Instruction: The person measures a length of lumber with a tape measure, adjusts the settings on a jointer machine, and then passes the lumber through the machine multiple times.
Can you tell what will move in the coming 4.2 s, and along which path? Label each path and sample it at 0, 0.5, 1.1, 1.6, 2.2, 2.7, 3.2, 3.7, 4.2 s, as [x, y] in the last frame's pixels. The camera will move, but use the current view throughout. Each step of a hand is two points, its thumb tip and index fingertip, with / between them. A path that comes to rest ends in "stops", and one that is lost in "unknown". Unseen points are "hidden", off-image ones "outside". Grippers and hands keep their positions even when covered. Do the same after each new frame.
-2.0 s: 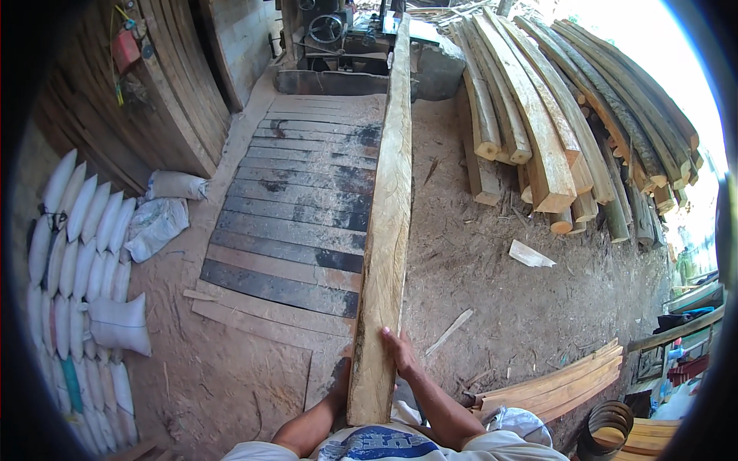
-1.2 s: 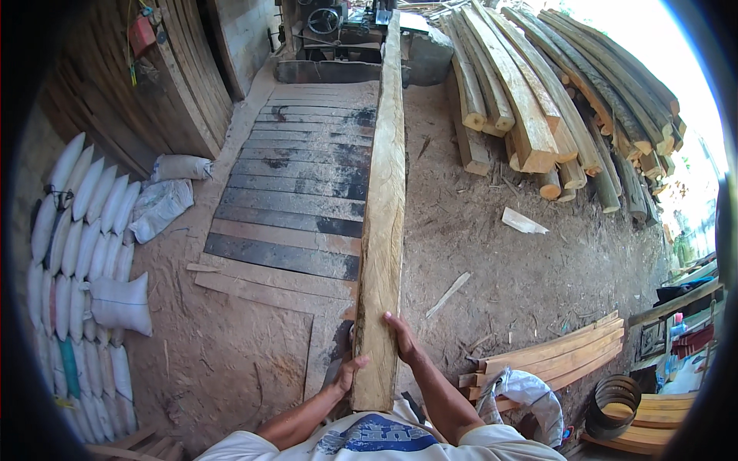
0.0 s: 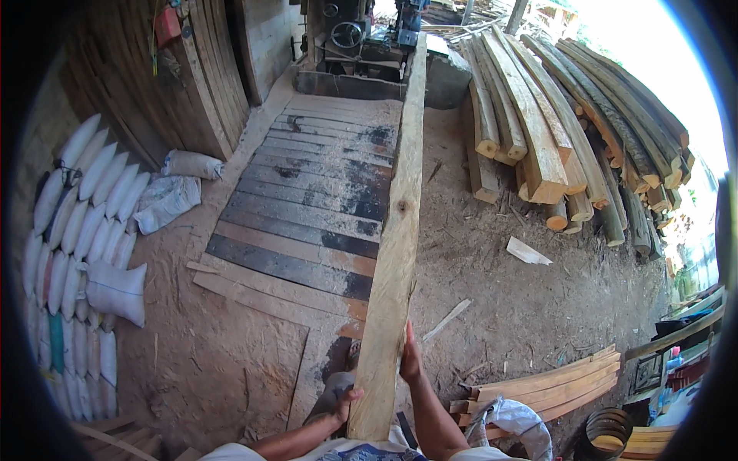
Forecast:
long rough wooden beam: [400, 230] [403, 269] [408, 259] [405, 218] [388, 234] [404, 244] [412, 210] [397, 258] [401, 254]
left hand: [358, 391]/[370, 384] [361, 429]/[347, 403] [370, 416]/[377, 397] [362, 350]/[386, 357] [343, 369]/[364, 368] [357, 398]/[368, 394] [372, 344]/[384, 346] [351, 412]/[362, 402] [364, 408]/[369, 392]
right hand: [407, 336]/[396, 323] [400, 359]/[361, 351] [409, 355]/[380, 346] [403, 312]/[409, 302] [396, 321]/[392, 315] [412, 344]/[378, 337] [410, 285]/[396, 290] [383, 354]/[387, 342] [394, 338]/[387, 334]

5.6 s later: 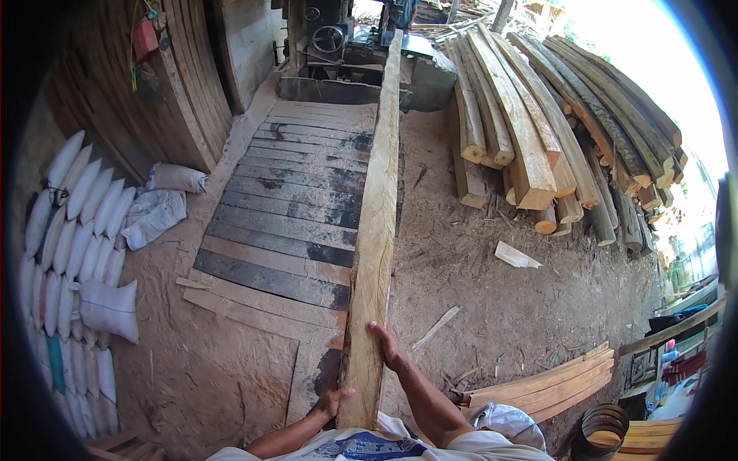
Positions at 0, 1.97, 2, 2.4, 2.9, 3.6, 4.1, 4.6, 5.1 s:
long rough wooden beam: [377, 225] [383, 123] [383, 123] [385, 103] [388, 79] [392, 55] [392, 47] [393, 39] [395, 37]
right hand: [373, 323]/[373, 318] [380, 218]/[381, 223] [380, 217]/[383, 222] [383, 194]/[384, 201] [387, 156]/[385, 166] [392, 113]/[389, 124] [394, 95]/[390, 106] [397, 80]/[394, 90] [398, 73]/[395, 82]

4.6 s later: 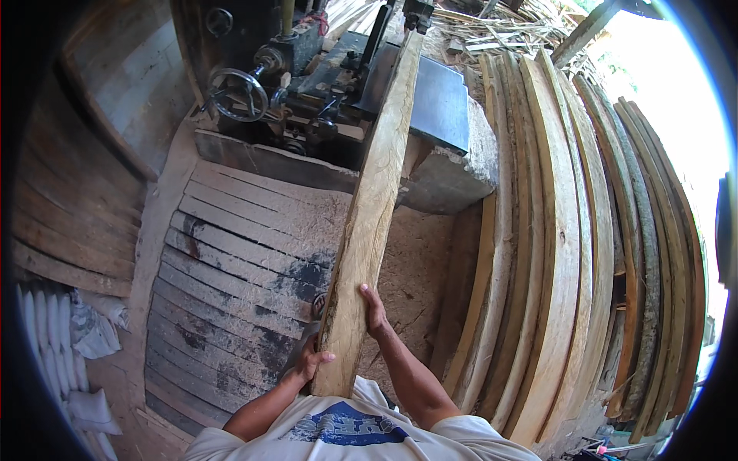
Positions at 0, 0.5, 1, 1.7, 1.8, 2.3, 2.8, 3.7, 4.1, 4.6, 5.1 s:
long rough wooden beam: [372, 207] [388, 154] [391, 118] [402, 77] [403, 79] [404, 70] [418, 51] [418, 51] [418, 51] [404, 153] [432, 259]
left hand: [332, 357]/[333, 334] [346, 298]/[345, 281] [362, 244]/[356, 235] [382, 148]/[384, 153] [386, 138]/[380, 146] [386, 119]/[361, 128] [305, 209]/[287, 224] [284, 228]/[265, 235] [294, 229]/[283, 238] [363, 289]/[357, 289] [325, 382]/[318, 375]
right hand: [364, 287]/[359, 281] [377, 234]/[371, 235] [390, 191]/[379, 196] [386, 189]/[393, 179] [388, 175]/[395, 168] [399, 125]/[401, 125] [411, 117]/[414, 116] [401, 259]/[412, 253] [362, 280]/[374, 277] [383, 298]/[388, 293] [354, 436]/[360, 423]

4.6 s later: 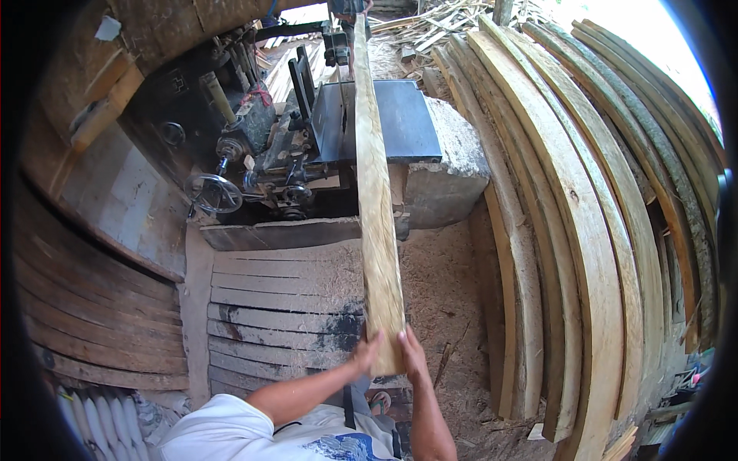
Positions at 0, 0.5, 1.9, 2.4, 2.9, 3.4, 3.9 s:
long rough wooden beam: [374, 190] [415, 294] [375, 205] [389, 326] [352, 380] outside outside
left hand: [381, 333]/[380, 332] [367, 428]/[364, 421] [311, 206]/[295, 194] [384, 451]/[384, 451] outside outside unknown
right hand: [401, 336]/[410, 328] outside/[417, 456] [446, 382]/[453, 377] [415, 439]/[406, 422] outside/[355, 451] outside outside

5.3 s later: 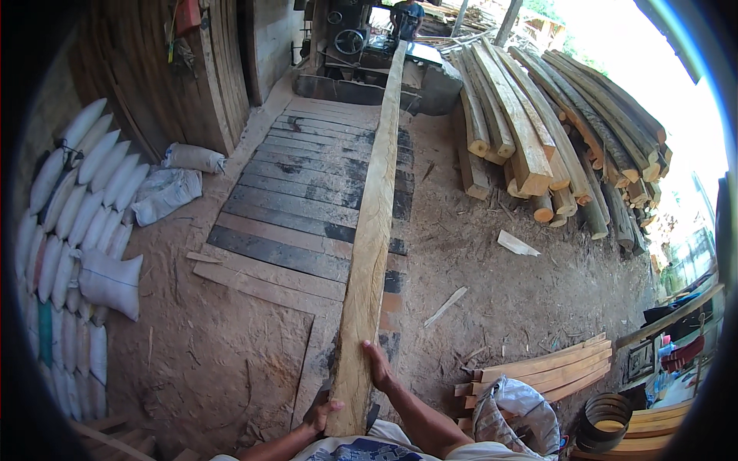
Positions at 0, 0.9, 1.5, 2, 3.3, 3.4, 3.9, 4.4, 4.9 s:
long rough wooden beam: [374, 230] [391, 143] [394, 112] [396, 86] [403, 44] [404, 42] [404, 34] [407, 27] [408, 25]
left hand: [337, 407]/[348, 394] [343, 357]/[352, 347] [350, 312]/[358, 309] [359, 260]/[364, 258] [375, 143]/[378, 150] [376, 138]/[378, 145] [384, 104]/[386, 113] [390, 83]/[391, 92] [394, 72]/[396, 81]
right hand: [366, 344]/[364, 336] [371, 292]/[370, 292] [377, 253]/[375, 254] [381, 212]/[381, 217] [392, 119]/[392, 130] [392, 116]/[392, 126] [395, 97]/[394, 106] [397, 84]/[397, 94] [401, 72]/[401, 80]

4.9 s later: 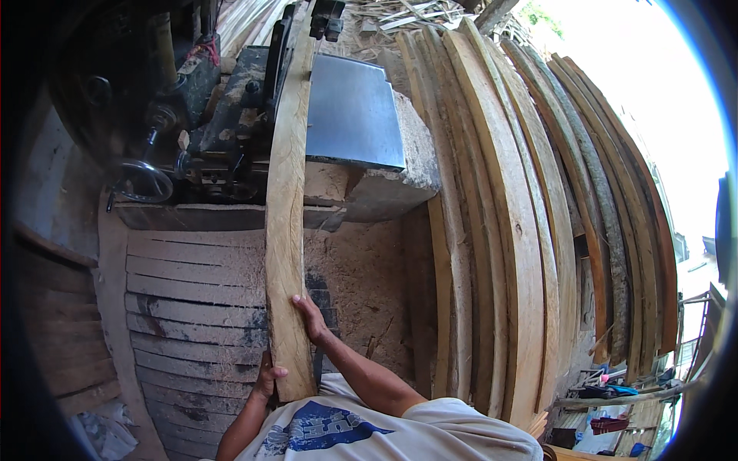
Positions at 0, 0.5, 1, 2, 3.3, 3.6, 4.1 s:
long rough wooden beam: [286, 196] [276, 133] [278, 95] [447, 117] [447, 117] [447, 117] [420, 214]
left hand: [282, 374]/[288, 346] [278, 312]/[282, 289] [276, 233]/[287, 230] [268, 249]/[271, 256] [295, 391]/[281, 390] [294, 346]/[285, 349] [313, 236]/[306, 248]
right hand: [295, 299]/[296, 286] [298, 243]/[292, 243] [291, 227]/[302, 213] [274, 187]/[299, 197] [360, 373]/[373, 370] [363, 344]/[379, 331] [332, 333]/[368, 296]

